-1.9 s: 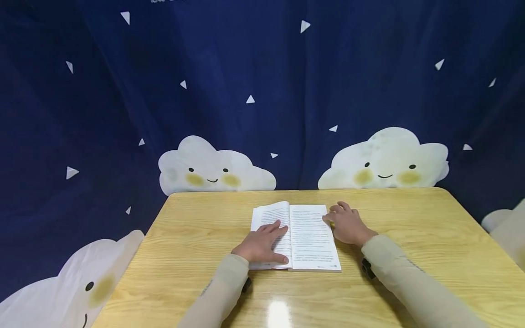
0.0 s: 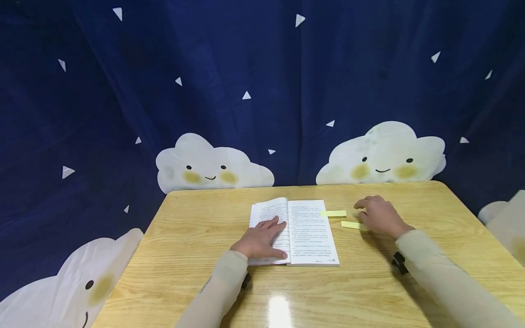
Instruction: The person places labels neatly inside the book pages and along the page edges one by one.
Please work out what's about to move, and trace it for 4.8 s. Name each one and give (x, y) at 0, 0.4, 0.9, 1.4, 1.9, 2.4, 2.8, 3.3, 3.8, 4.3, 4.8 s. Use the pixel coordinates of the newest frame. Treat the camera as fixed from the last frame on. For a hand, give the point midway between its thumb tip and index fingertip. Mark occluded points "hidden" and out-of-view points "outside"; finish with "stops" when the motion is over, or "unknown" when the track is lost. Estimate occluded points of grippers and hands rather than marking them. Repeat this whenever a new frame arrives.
right hand: (359, 210) (355, 220) (352, 224) (354, 223) (356, 224) stops

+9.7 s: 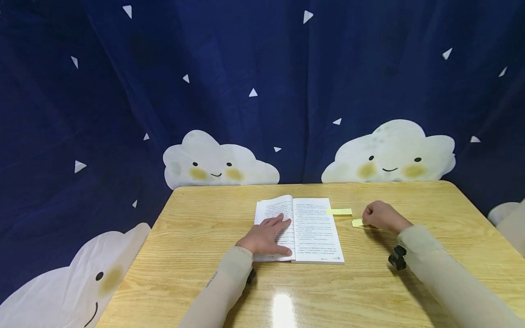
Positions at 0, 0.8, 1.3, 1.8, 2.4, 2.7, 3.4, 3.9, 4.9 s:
yellow sticky label: (358, 222) (346, 223) (338, 227) (334, 230) (333, 233) stops
right hand: (367, 222) (350, 223) (342, 226) (338, 229) (337, 232) stops

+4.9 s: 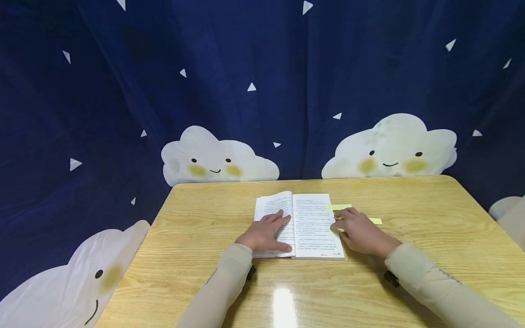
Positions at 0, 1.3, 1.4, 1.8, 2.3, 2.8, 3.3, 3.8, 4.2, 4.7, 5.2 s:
right hand: (340, 230) (345, 234) (345, 233) (343, 233) (344, 233) (345, 235) (347, 229) (340, 229) (345, 225) (357, 214) (367, 209)

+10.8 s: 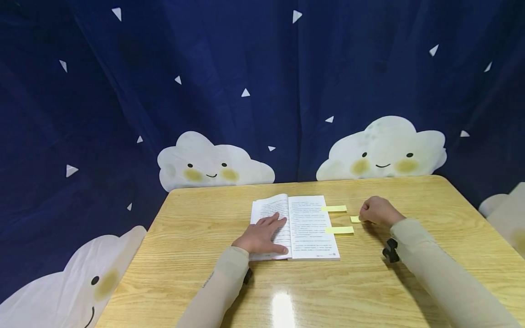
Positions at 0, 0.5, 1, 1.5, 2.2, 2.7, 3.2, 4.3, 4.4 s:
yellow sticky label: (356, 219) (356, 219) (356, 218) (356, 218) (356, 218) (356, 218) (356, 217) (343, 225) (341, 229)
right hand: (365, 219) (365, 219) (366, 219) (367, 218) (366, 218) (366, 217) (366, 217) (348, 223) (346, 227)

